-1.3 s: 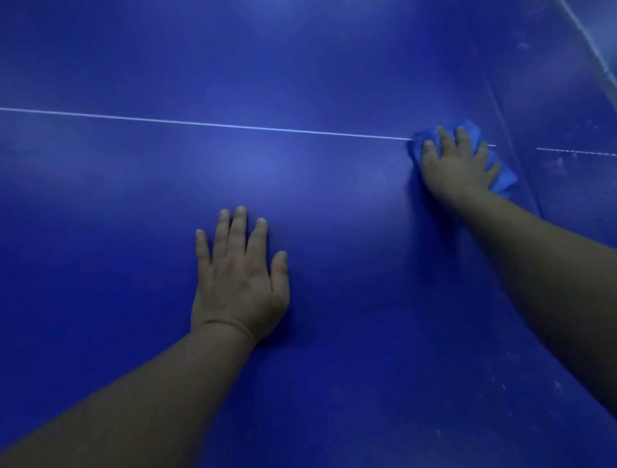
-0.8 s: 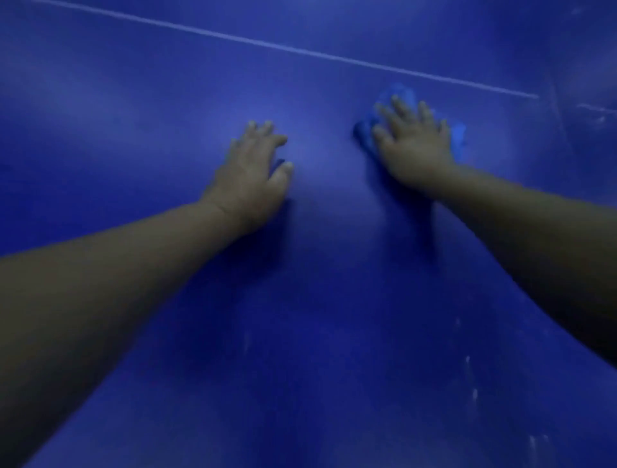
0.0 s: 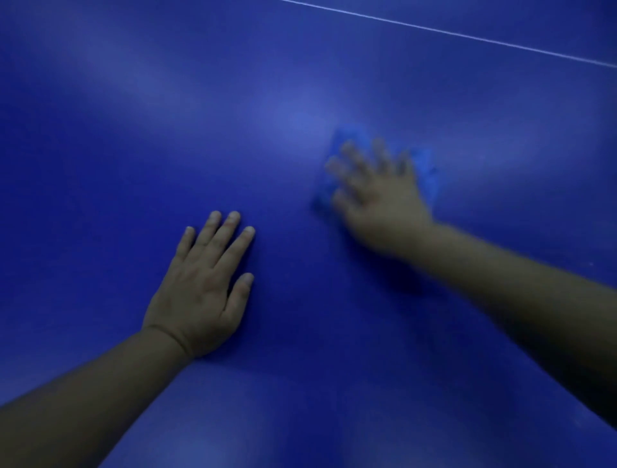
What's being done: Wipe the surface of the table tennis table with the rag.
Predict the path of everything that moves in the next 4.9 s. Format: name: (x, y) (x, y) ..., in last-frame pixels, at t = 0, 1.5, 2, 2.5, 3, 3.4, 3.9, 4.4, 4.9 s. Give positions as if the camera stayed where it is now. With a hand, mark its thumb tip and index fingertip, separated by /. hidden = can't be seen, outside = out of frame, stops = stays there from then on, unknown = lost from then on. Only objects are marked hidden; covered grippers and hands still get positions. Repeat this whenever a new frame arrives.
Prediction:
blue rag: (377, 178) outside outside outside outside outside (560, 416) (531, 233) (574, 274)
left hand: (247, 272)/(247, 228) (226, 457)/(243, 385) (242, 461)/(253, 389) outside/(279, 409) (442, 408)/(419, 342) (444, 397)/(418, 340) (434, 392)/(414, 340) (433, 394)/(413, 335) (443, 401)/(413, 340)
right hand: (336, 194)/(332, 162) outside/(447, 459) outside/(450, 426) outside/(511, 449) outside/(585, 439) outside (514, 446)/(492, 390) (493, 245)/(482, 207) (527, 272)/(529, 235)

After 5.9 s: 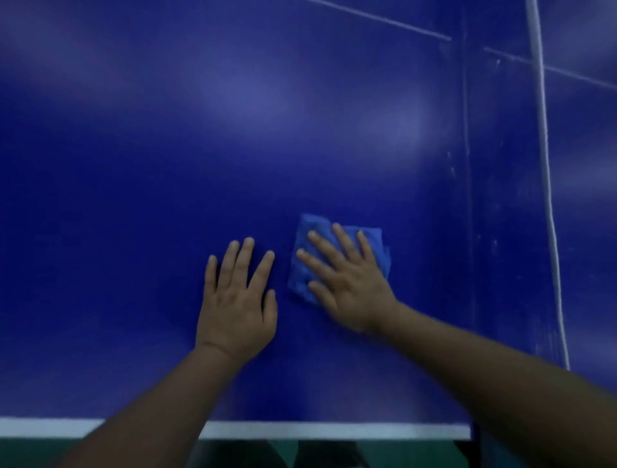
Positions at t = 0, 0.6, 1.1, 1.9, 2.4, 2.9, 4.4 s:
blue rag: (338, 261) (374, 152) (366, 93) (437, 32) (444, 36) (444, 45) (399, 126)
left hand: (269, 292)/(264, 254) (340, 99)/(324, 77) (338, 103)/(321, 75) (338, 108)/(327, 92) (339, 108)/(328, 91) (338, 108)/(327, 90) (347, 102)/(332, 86)
right hand: (311, 282)/(301, 251) (349, 170)/(335, 150) (342, 107)/(329, 90) (415, 27)/(418, 11) (421, 32)/(428, 17) (424, 39)/(431, 24) (369, 113)/(383, 94)

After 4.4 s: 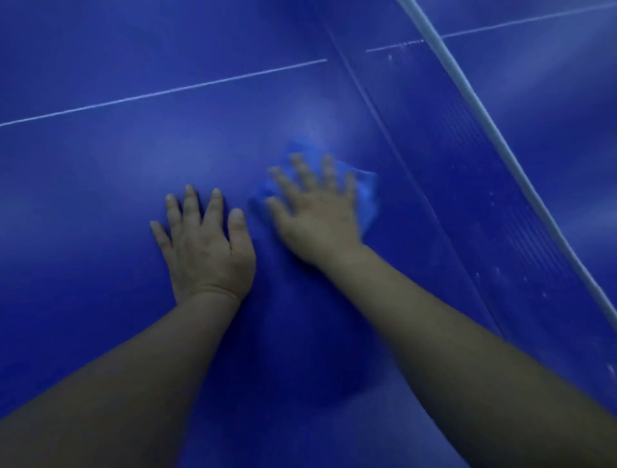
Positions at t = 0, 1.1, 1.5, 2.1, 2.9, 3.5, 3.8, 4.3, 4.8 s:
blue rag: (315, 193) (310, 200) (462, 354) (351, 233) (374, 429) (521, 459) (369, 333) outside outside
left hand: (233, 213)/(210, 190) (266, 323)/(253, 275) (272, 324)/(263, 280) (212, 407)/(195, 342) (267, 423)/(245, 354) (309, 431)/(302, 369) (307, 427)/(300, 364) (325, 447)/(305, 373) outside
right hand: (271, 199)/(277, 165) (273, 200)/(278, 171) (423, 331)/(444, 303) (299, 235)/(305, 199) (331, 456)/(328, 399) (482, 448)/(500, 406) (330, 337)/(342, 296) (466, 439)/(496, 405) outside

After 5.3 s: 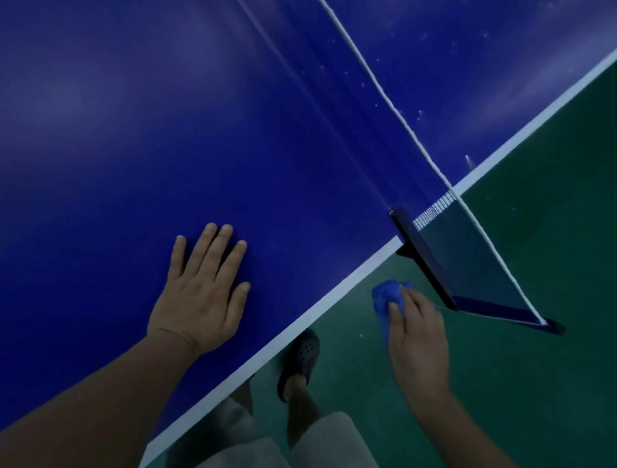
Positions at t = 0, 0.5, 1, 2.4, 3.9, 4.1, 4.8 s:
blue rag: (392, 304) (282, 308) (278, 267) (337, 224) (116, 267) (29, 334) (158, 367)
left hand: (243, 281)/(236, 242) (238, 276)/(218, 229) (235, 274)/(218, 230) (273, 325)/(259, 284) outside/(16, 444) outside outside/(13, 450)
right hand: (393, 309)/(401, 293) (257, 342)/(236, 315) (255, 301)/(239, 270) (306, 217)/(316, 194) (86, 297)/(65, 265) outside (130, 416)/(116, 371)

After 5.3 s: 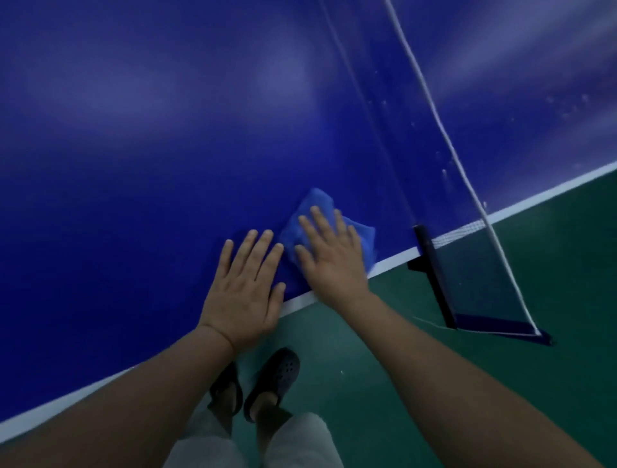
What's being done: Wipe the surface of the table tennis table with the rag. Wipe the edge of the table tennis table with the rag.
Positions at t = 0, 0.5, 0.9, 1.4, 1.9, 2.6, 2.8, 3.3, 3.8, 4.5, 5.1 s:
blue rag: (326, 234) (348, 194) (420, 289) (416, 326) (444, 361) (573, 315) (575, 270) (467, 209) (463, 207) (417, 144) (444, 215)
left hand: (280, 284)/(273, 247) (311, 255)/(302, 219) (311, 257)/(301, 224) (313, 257)/(305, 226) (372, 323)/(353, 291) (546, 354)/(532, 329) (542, 308)/(522, 282) (491, 269)/(464, 256) (471, 258)/(442, 255) (469, 257)/(431, 256) (470, 247)/(432, 255)
right hand: (300, 247)/(303, 217) (324, 189)/(332, 170) (424, 295)/(427, 282) (424, 335)/(418, 328) (452, 364)/(438, 350) (584, 321)/(561, 302) (589, 277)/(564, 260) (470, 231)/(455, 222) (472, 227)/(450, 226) (420, 155)/(387, 145) (451, 247)/(430, 238)

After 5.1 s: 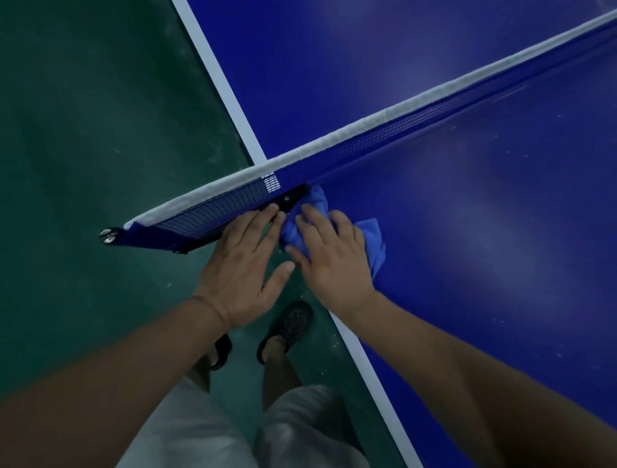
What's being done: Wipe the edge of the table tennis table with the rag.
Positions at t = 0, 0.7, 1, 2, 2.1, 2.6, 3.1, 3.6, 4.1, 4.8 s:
blue rag: (333, 234) (329, 233) (338, 228) (433, 200) (404, 192) (384, 190) (467, 163) (495, 179) (543, 216) (501, 226)
left hand: (289, 260)/(276, 220) (291, 252)/(275, 216) (293, 253)/(277, 217) (294, 252)/(276, 212) (294, 252)/(277, 215) (336, 255)/(327, 209) (362, 261)/(351, 210) (356, 256)/(352, 210) (368, 250)/(365, 206) (509, 150)/(508, 124)
right hand: (290, 245)/(300, 223) (291, 239)/(295, 216) (302, 221)/(316, 203) (419, 169)/(436, 152) (371, 167)/(375, 158) (348, 197)/(345, 177) (439, 149)/(446, 129) (471, 162)/(488, 146) (526, 187)/(538, 181) (464, 234)/(469, 203)

